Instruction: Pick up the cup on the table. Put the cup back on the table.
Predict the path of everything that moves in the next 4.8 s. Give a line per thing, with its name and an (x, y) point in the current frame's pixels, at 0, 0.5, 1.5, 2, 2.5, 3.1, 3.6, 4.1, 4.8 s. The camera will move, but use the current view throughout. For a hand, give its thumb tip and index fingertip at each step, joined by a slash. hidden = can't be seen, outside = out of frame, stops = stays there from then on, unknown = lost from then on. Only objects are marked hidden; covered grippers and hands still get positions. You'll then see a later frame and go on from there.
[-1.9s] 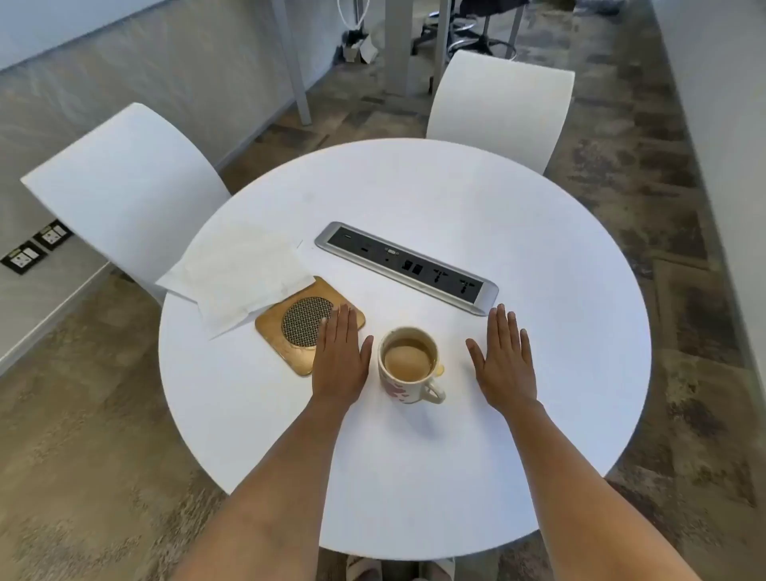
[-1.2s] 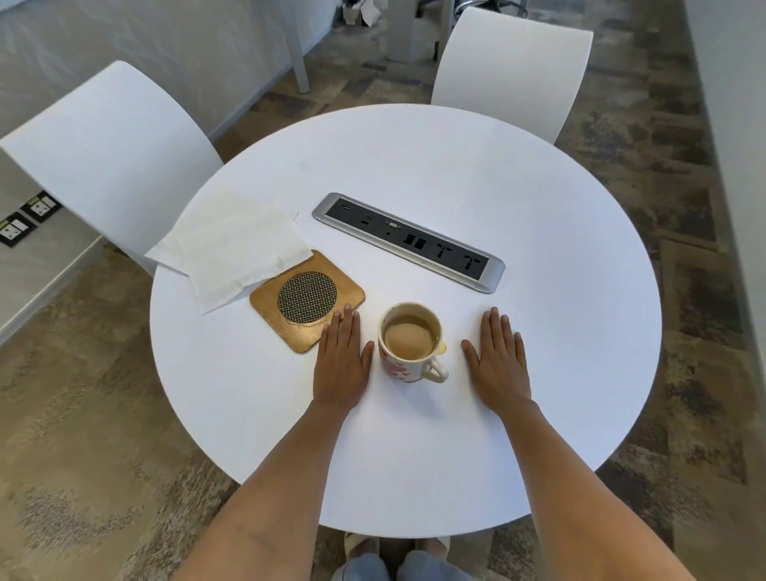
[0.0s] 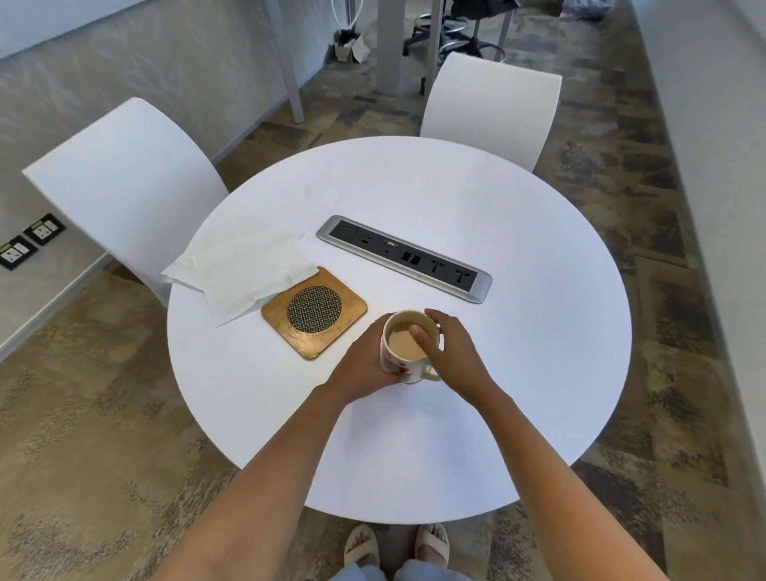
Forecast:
white mug with red hearts: (409, 346) (408, 343) (476, 264) (532, 203) (525, 207) (523, 214) (521, 216) (512, 223) (512, 223)
left hand: (415, 374)/(409, 317) (424, 379)/(406, 313) (489, 299)/(483, 238) (550, 226)/(536, 176) (547, 227)/(527, 185) (540, 233)/(526, 190) (527, 235)/(517, 198) (501, 225)/(494, 203) (272, 246)/(266, 232)
right hand: (413, 328)/(421, 314) (387, 363)/(424, 308) (459, 277)/(483, 239) (520, 212)/(539, 175) (519, 215)/(531, 186) (516, 221)/(527, 193) (511, 220)/(527, 195) (522, 202)/(542, 173) (319, 219)/(328, 206)

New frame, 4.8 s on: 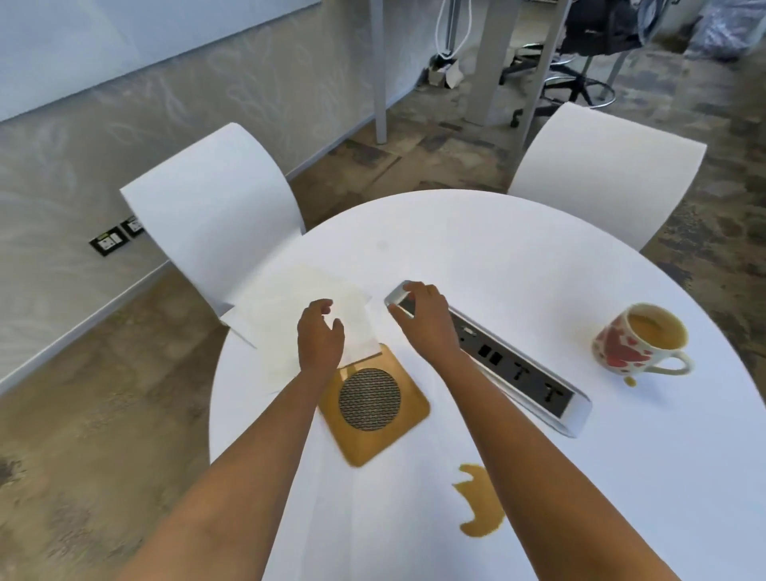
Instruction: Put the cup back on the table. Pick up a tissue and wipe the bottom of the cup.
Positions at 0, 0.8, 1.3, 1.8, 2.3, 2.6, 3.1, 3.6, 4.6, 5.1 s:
white mug with red hearts: (638, 341) (638, 341) (638, 341) (638, 341) (638, 341) (638, 341) (643, 337) (633, 338) (739, 291) outside
white paper tissue: (314, 329) (306, 331) (313, 303) (389, 280) (562, 311) (676, 333) (753, 363) (711, 379) (730, 365) (711, 361)
left hand: (334, 321)/(331, 303) (286, 338)/(243, 320) (297, 297)/(285, 319) (355, 277)/(402, 291) (517, 293)/(539, 294) (599, 315)/(598, 304) (679, 358)/(633, 297) (669, 365)/(635, 307) outside/(754, 246) outside
right hand: (392, 305)/(404, 288) (340, 340)/(371, 311) (345, 310)/(345, 300) (381, 298)/(385, 290) (582, 300)/(565, 302) (724, 332)/(719, 301) outside (737, 360)/(727, 350) (763, 335)/outside outside/(752, 296)

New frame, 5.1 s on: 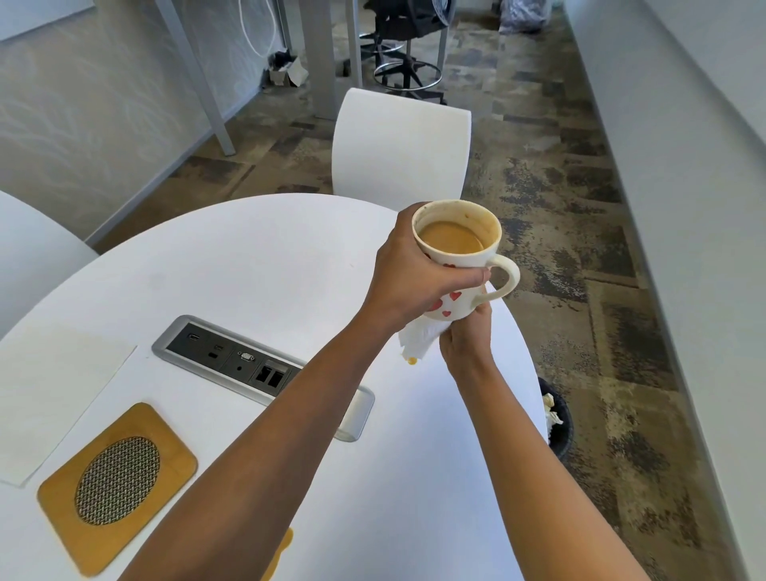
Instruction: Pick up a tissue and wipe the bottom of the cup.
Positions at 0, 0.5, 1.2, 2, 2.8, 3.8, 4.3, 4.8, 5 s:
white mug with red hearts: (455, 258) (463, 243) (417, 239) (418, 247) (433, 257) (412, 251) (431, 263) (407, 255) (402, 260)
white paper tissue: (425, 333) (403, 351) (430, 343) (403, 337) (404, 341) (408, 351) (420, 353) (432, 354) (435, 340)
left hand: (487, 273)/(440, 207) (494, 257)/(445, 189) (455, 249)/(400, 187) (456, 257)/(400, 196) (470, 267)/(416, 202) (446, 264)/(395, 201) (467, 279)/(413, 208) (445, 271)/(390, 204) (440, 276)/(385, 209)
right hand: (454, 270)/(446, 260) (399, 326)/(397, 312) (454, 296)/(455, 283) (437, 296)/(438, 291) (428, 293)/(427, 286) (427, 302)/(414, 300) unknown

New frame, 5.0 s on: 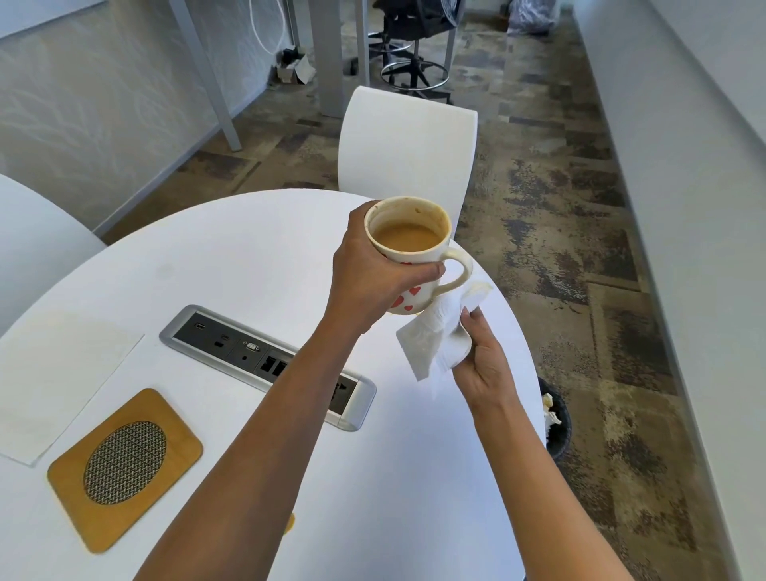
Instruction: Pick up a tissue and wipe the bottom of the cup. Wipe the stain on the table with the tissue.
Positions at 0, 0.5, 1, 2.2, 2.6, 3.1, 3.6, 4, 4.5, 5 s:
white mug with red hearts: (408, 253) (404, 249) (408, 250) (412, 243) (420, 247) (409, 249) (380, 232) (362, 234) (360, 244) (366, 257)
white paper tissue: (438, 333) (455, 326) (423, 326) (408, 332) (412, 329) (390, 339) (459, 302) (437, 335) (421, 355) (399, 347)
left hand: (444, 269)/(393, 203) (442, 262)/(388, 199) (447, 261)/(391, 199) (449, 256)/(396, 186) (459, 260)/(406, 192) (445, 262)/(394, 198) (419, 244)/(362, 184) (399, 243)/(341, 187) (395, 255)/(344, 203) (397, 267)/(352, 218)
right hand: (455, 307)/(450, 286) (469, 319)/(472, 303) (445, 304)/(474, 297) (422, 307)/(414, 292) (419, 290)/(411, 279) (384, 314)/(385, 299) (453, 311)/(460, 292) (460, 338)/(447, 303) (400, 376)/(406, 370) (374, 382)/(391, 357)

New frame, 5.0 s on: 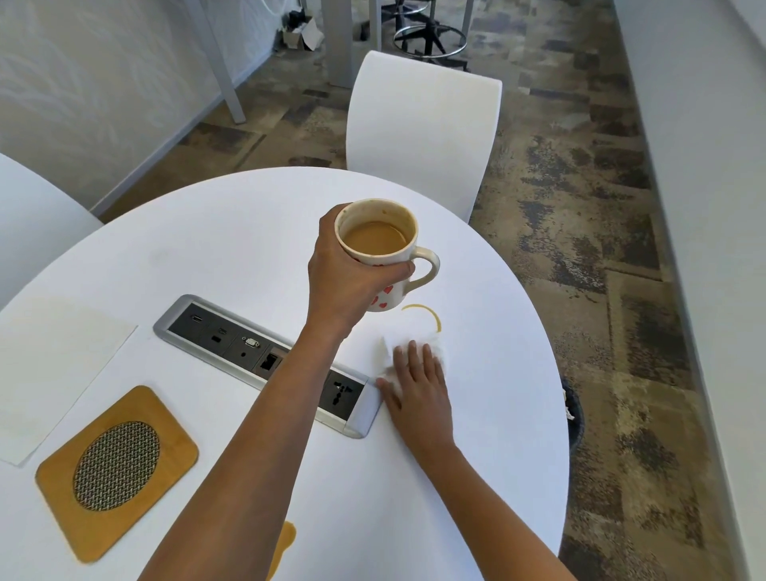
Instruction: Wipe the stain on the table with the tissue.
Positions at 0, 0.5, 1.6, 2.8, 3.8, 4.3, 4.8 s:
white mug with red hearts: (377, 253) (370, 255) (361, 244) (364, 249) (357, 240) (371, 245) (374, 243)
white paper tissue: (410, 347) (449, 315) (374, 311) (370, 341) (447, 299) (422, 366) (404, 314)
left hand: (413, 266)/(361, 207) (405, 270)/(356, 214) (395, 259)/(347, 207) (401, 262)/(349, 206) (390, 255)/(345, 204) (405, 259)/(357, 206) (408, 256)/(361, 206)
right hand: (382, 385)/(401, 357) (435, 323)/(451, 299) (369, 322)/(360, 306) (365, 359)/(346, 333) (449, 320)/(438, 286) (436, 386)/(407, 361) (408, 331)/(385, 306)

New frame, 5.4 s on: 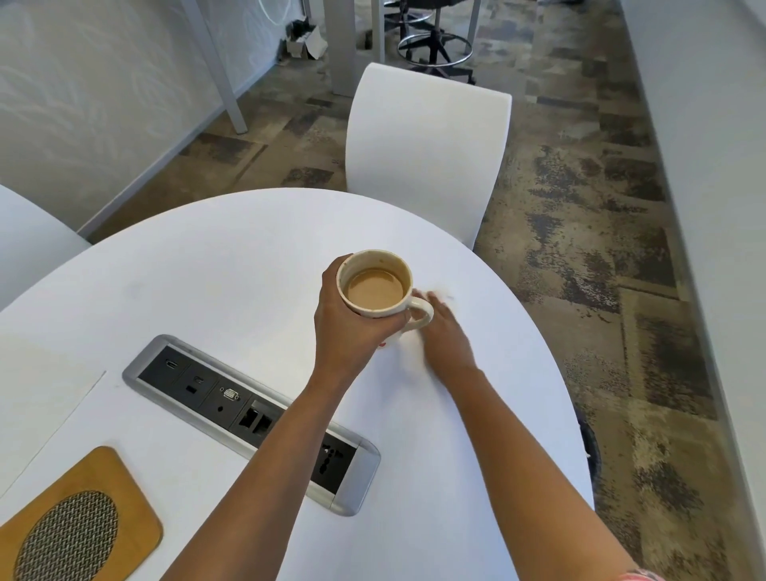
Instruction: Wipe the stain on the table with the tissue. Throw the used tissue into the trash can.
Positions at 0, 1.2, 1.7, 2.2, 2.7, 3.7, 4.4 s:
white mug with red hearts: (376, 297) (398, 334) (396, 335) stops
white paper tissue: (436, 302) (516, 370) (510, 385) (480, 439) (486, 515) (646, 433) (613, 420)
left hand: (413, 313)/(362, 257) (434, 356)/(389, 304) (432, 367)/(361, 305) (450, 424)/(428, 396) (492, 537)/(492, 521) (601, 426)/(597, 407) (569, 405)/(551, 366)
right hand: (423, 320)/(412, 291) (526, 379)/(524, 355) (513, 390)/(520, 375) (499, 446)/(491, 426) (498, 549)/(498, 509) (669, 429)/(668, 425) (668, 437)/(675, 410)

